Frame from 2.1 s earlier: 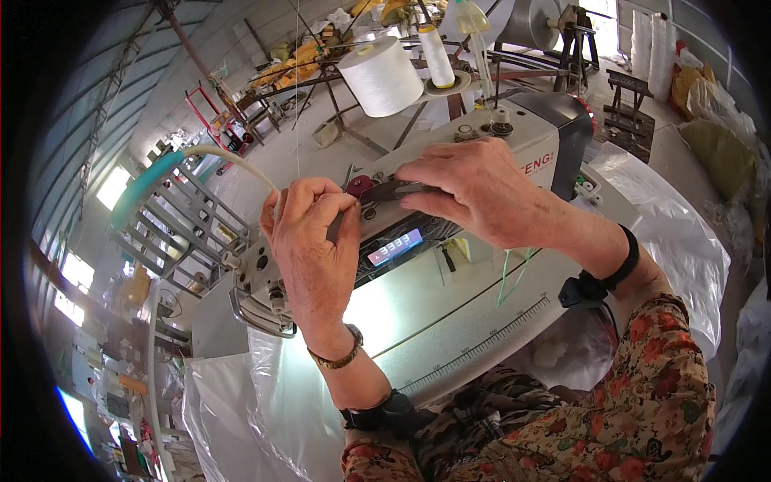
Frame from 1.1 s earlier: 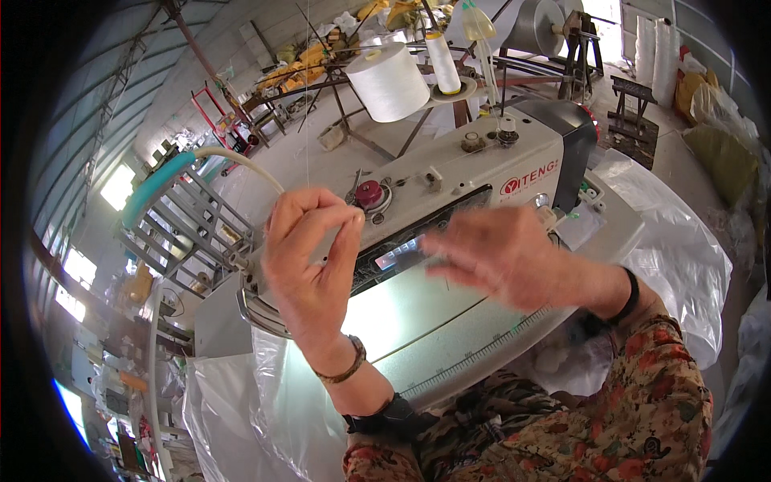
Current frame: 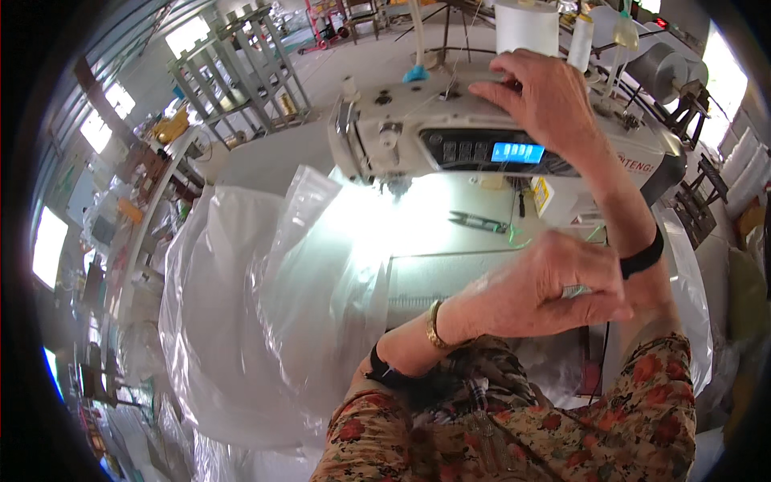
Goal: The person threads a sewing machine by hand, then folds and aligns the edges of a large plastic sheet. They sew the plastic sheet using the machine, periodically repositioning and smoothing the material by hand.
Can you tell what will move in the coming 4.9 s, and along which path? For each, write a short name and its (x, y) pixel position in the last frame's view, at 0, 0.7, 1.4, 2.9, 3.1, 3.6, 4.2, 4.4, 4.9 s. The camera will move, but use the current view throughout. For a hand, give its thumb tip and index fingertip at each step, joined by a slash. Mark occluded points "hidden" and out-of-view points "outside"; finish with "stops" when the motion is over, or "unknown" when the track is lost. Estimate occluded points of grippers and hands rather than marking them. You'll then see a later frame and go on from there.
large translucent plastic sheet: (325, 277) (325, 277) (323, 306) (338, 332) (341, 338) (342, 352) (330, 340) (326, 339) (328, 333)
left hand: (614, 322)/(608, 311) (395, 390)/(390, 378) (331, 411)/(286, 413) (376, 381)/(374, 376) (403, 393)/(398, 393) (420, 409)/(418, 410) (408, 414)/(402, 419) (386, 422)/(381, 423) (401, 428)/(399, 429)
right hand: (478, 88)/(508, 79) (483, 201)/(492, 192) (370, 334)/(377, 326) (439, 375)/(434, 374) (436, 383)/(432, 385) (433, 435)/(438, 432) (426, 441)/(424, 433) (397, 364)/(391, 356) (416, 388)/(405, 380)

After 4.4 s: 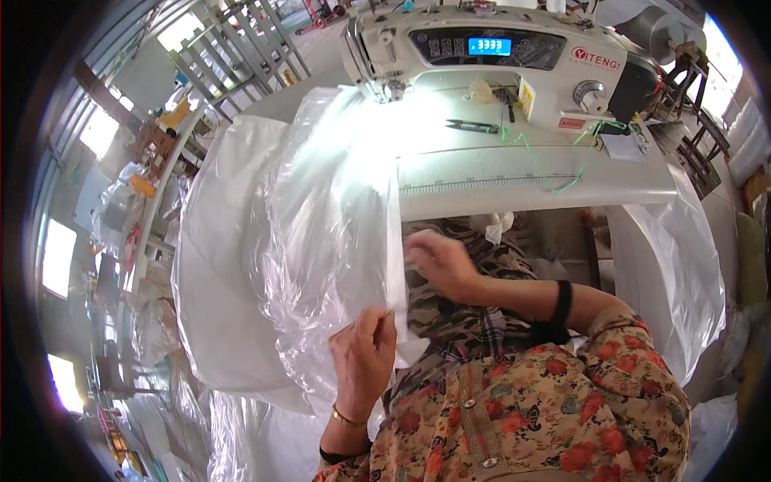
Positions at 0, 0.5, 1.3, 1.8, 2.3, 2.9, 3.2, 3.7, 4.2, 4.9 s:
large translucent plastic sheet: (334, 235) (337, 241) (336, 243) (338, 230) (328, 193) (328, 202) (330, 219) (340, 213) (358, 238) (347, 212)
left hand: (392, 317)/(388, 319) (409, 332)/(408, 332) (404, 329)/(403, 305) (397, 307)/(403, 295) (385, 217)/(385, 219) (400, 239)/(387, 204) (338, 345)/(294, 336) (341, 330)/(310, 323) (302, 356)/(285, 333) (300, 213)/(283, 200)
right hand: (404, 265)/(399, 259) (425, 296)/(414, 291) (394, 179)/(394, 171) (391, 170)/(398, 156) (392, 175)/(403, 166) (400, 153)/(399, 144) (418, 249)/(416, 237) (401, 269)/(395, 267) (469, 267)/(480, 260) (405, 311)/(399, 301)

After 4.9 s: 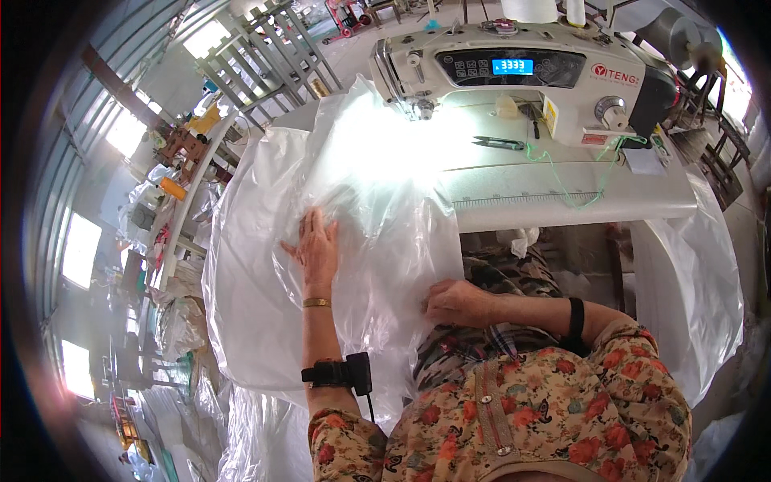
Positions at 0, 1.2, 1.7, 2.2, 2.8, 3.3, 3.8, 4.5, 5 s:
large translucent plastic sheet: (379, 223) (390, 244) (374, 233) (369, 236) (363, 242) (349, 228) (352, 244) (356, 255) (365, 232)
left hand: (334, 222)/(317, 210) (373, 236)/(375, 220) (416, 292)/(411, 279) (429, 309)/(427, 307) (448, 312)/(440, 311) (389, 293)/(385, 289) (432, 335)/(436, 326) (436, 337)/(434, 305) (429, 319)/(437, 304)
right hand: (432, 318)/(426, 309) (416, 325)/(416, 333) (413, 347)/(411, 347) (442, 285)/(442, 275) (446, 344)/(441, 337) (383, 274)/(379, 267) (413, 322)/(402, 312) (434, 182)/(429, 181) (427, 177)/(433, 166)

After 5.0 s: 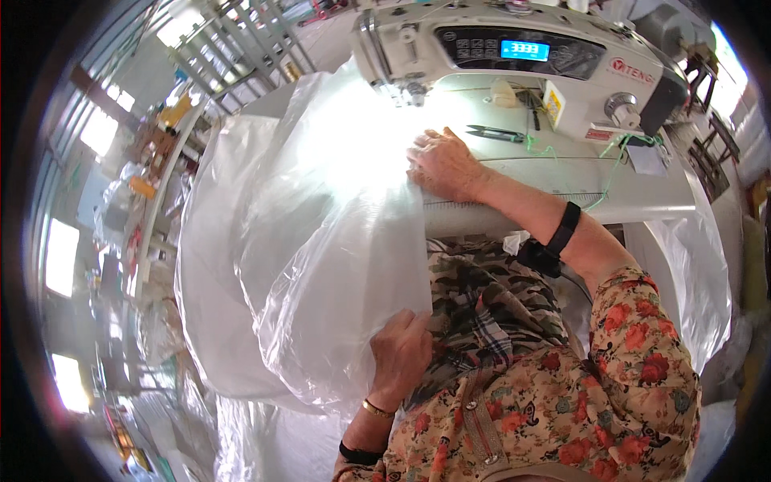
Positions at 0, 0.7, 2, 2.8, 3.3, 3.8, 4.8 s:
large translucent plastic sheet: (343, 235) (327, 203) (338, 234) (342, 238) (345, 244) (339, 258) (337, 267)
left hand: (419, 331)/(427, 315) (408, 203)/(406, 208) (424, 299)/(406, 281) (403, 303)/(396, 301) (436, 309)/(433, 309) (433, 312)/(430, 312) (444, 329)/(437, 298)
right hand: (413, 170)/(418, 158) (413, 179)/(421, 168) (422, 290)/(428, 291) (436, 334)/(433, 338) (436, 346)/(445, 343) (437, 354)/(442, 346) (418, 159)/(421, 158)

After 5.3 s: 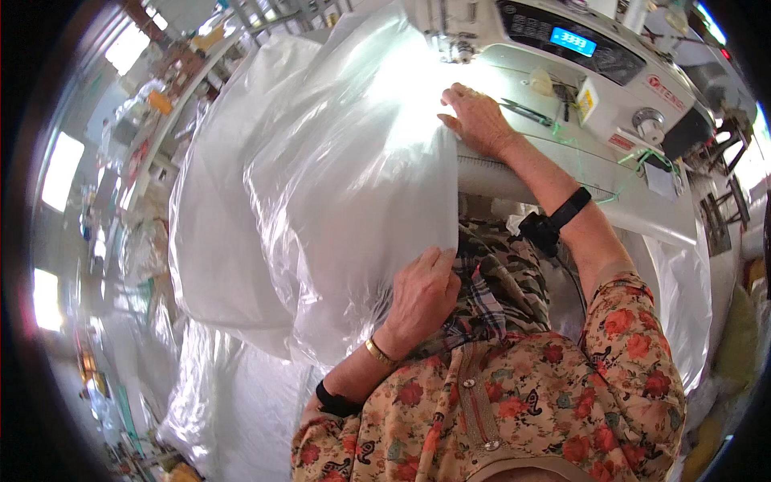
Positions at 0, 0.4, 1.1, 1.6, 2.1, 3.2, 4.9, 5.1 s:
large translucent plastic sheet: (355, 181) (354, 164) (340, 144) (338, 157) (324, 110) (320, 139) (331, 141) (327, 144)
left hand: (448, 274)/(454, 251) (425, 268)/(433, 248) (434, 152)/(431, 150) (450, 281)/(455, 258) (265, 197)/(265, 172) (398, 148)/(401, 133) (394, 107)/(408, 116) (397, 108)/(406, 115)
right hand: (440, 116)/(447, 104) (433, 145)/(451, 128) (443, 142)/(439, 128) (446, 135)/(436, 130) (452, 165)/(448, 160) (455, 146)/(445, 136) (408, 170)/(405, 123) (434, 138)/(427, 93)

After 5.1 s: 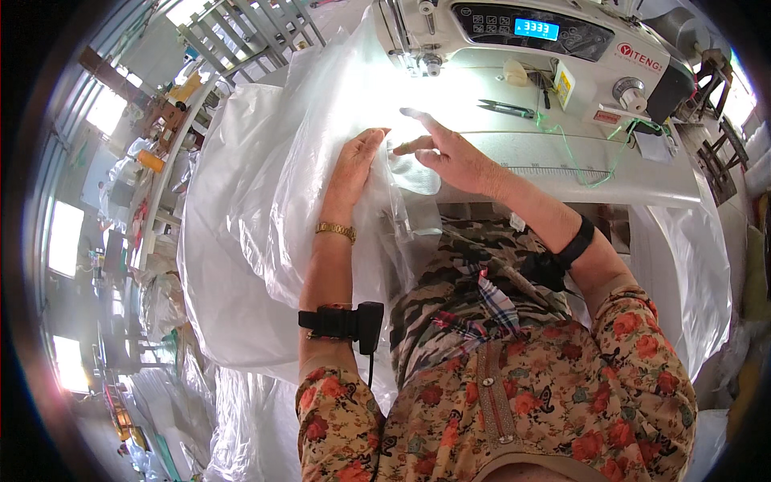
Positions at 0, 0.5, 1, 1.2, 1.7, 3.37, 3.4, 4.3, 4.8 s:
large translucent plastic sheet: (319, 181) (319, 174) (320, 186) (316, 184) (331, 179) (324, 161) (326, 161) (327, 164) (330, 169)
left hand: (379, 132)/(390, 135) (371, 124)/(387, 135) (375, 126)/(397, 137) (380, 129)/(398, 137) (420, 172)/(405, 138) (418, 118)/(403, 124) (420, 117)/(404, 122) (415, 116)/(401, 124) (406, 118)/(397, 121)
right hand: (420, 155)/(404, 112) (399, 179)/(374, 120) (460, 232)/(433, 219) (443, 170)/(430, 148) (446, 151)/(443, 144) (350, 265)/(349, 224) (346, 272)/(341, 232) (366, 257)/(365, 210) (405, 181)/(413, 168)

